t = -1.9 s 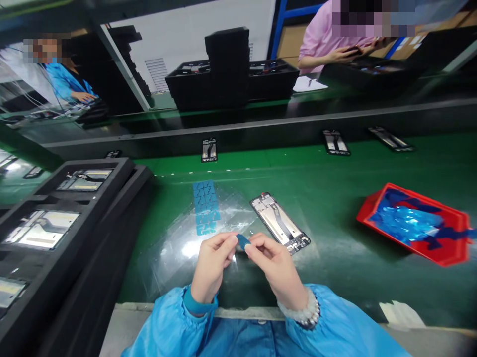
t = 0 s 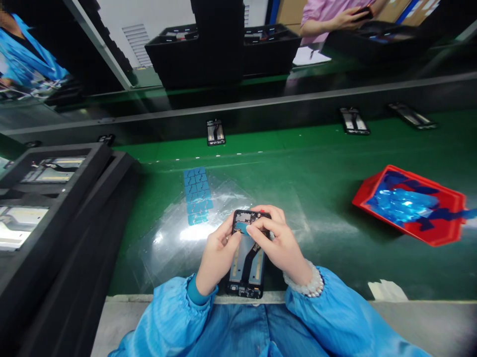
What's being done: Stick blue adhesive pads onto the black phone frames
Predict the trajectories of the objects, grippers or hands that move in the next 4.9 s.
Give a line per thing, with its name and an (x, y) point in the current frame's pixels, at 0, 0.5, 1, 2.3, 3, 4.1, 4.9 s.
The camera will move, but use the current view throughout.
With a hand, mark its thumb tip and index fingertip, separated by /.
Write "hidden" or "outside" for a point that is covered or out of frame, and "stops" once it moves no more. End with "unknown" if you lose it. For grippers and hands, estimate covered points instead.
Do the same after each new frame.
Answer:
black phone frame: (247, 255) (248, 255) (250, 256) (254, 256) (255, 265) (252, 261) (246, 251)
blue adhesive pad: (241, 227) (242, 228) (243, 230) (239, 234) (251, 237) hidden (275, 227)
left hand: (241, 232)/(241, 209) (241, 232)/(241, 210) (241, 227)/(245, 218) (237, 234)/(237, 220) (246, 237)/(250, 219) (243, 240)/(237, 208) (237, 231)/(225, 207)
right hand: (250, 226)/(253, 238) (249, 226)/(250, 236) (250, 229)/(251, 237) (251, 231)/(260, 226) (260, 239)/(254, 231) (253, 225)/(248, 214) (297, 228)/(291, 227)

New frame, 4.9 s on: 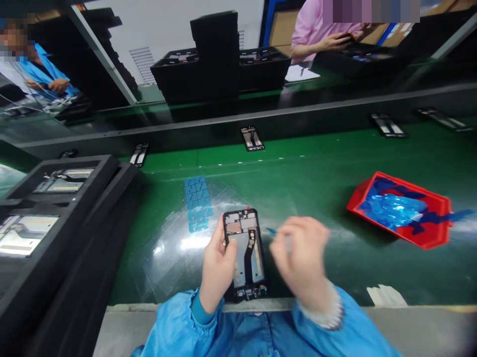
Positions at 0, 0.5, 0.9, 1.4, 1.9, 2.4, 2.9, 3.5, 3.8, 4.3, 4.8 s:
black phone frame: (245, 255) (241, 256) (251, 261) (248, 267) (244, 252) (245, 251) (242, 246) (228, 245) (226, 238) (240, 139) (251, 138)
left hand: (236, 236)/(225, 213) (228, 228)/(230, 219) (236, 241)/(224, 215) (235, 246)/(228, 217) (232, 242)/(214, 216) (234, 245)/(214, 219) (229, 238)/(211, 214) (220, 226)/(211, 225) (219, 228)/(214, 223) (206, 218)/(202, 207) (204, 219)/(207, 211)

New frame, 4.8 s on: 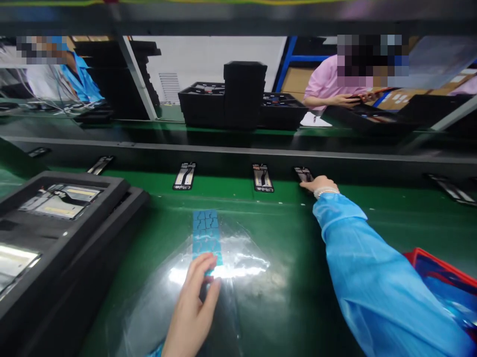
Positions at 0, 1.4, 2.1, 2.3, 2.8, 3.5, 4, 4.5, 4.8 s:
black phone frame: hidden (289, 298) (289, 298) (289, 298) (282, 305) outside outside outside outside
blue adhesive pad: hidden (203, 268) (254, 324) (261, 335) (263, 324) (265, 311) (262, 312) (264, 316) (266, 321)
left hand: (214, 279)/(218, 264) (210, 292)/(210, 267) (247, 315)/(247, 313) (255, 317)/(253, 328) (252, 298)/(236, 267) (260, 317)/(251, 276) (256, 319)/(250, 278) (261, 318)/(258, 283) (262, 317)/(263, 294)

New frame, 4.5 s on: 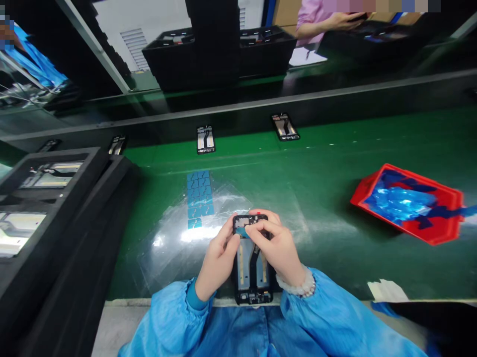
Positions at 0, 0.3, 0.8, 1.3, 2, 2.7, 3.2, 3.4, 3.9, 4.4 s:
right hand: (247, 228)/(248, 237) (247, 229)/(248, 239) (247, 231)/(247, 240) (256, 238)/(248, 237) (253, 233)/(261, 210) (253, 232)/(258, 203) (254, 227)/(259, 216) (255, 229)/(257, 208) (245, 236)/(238, 234) (249, 230)/(246, 232)

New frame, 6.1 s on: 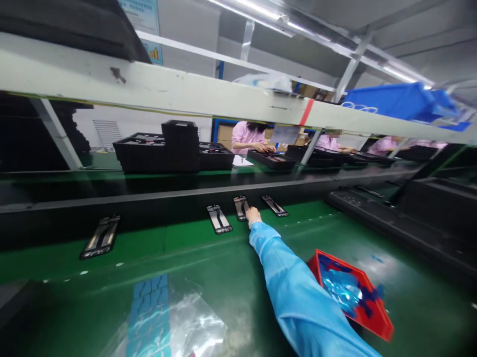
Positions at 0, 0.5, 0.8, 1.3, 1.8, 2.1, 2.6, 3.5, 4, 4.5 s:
black phone frame: (218, 218) (213, 215) (226, 323) (241, 351) (241, 351) (241, 351) (241, 351) outside outside outside
right hand: (243, 207)/(246, 205) (212, 216)/(220, 211) (226, 331)/(231, 279) outside outside outside outside outside outside outside

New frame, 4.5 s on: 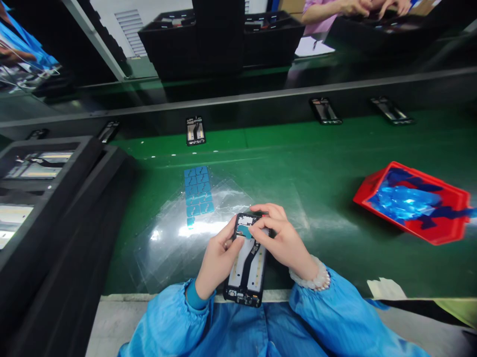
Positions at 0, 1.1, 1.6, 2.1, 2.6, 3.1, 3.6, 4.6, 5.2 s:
left hand: (246, 239)/(239, 215) (245, 234)/(242, 221) (242, 232)/(241, 223) (240, 234)/(238, 223) (241, 236)/(238, 225) (241, 238)/(237, 225) (238, 239)/(234, 221) (238, 246)/(235, 215) (244, 240)/(239, 217)
right hand: (251, 227)/(253, 237) (253, 229)/(255, 240) (254, 232)/(254, 240) (255, 233)/(258, 242) (255, 235)/(257, 244) (254, 237)/(253, 245) (259, 238)/(257, 215) (250, 234)/(257, 224) (251, 238)/(244, 235)

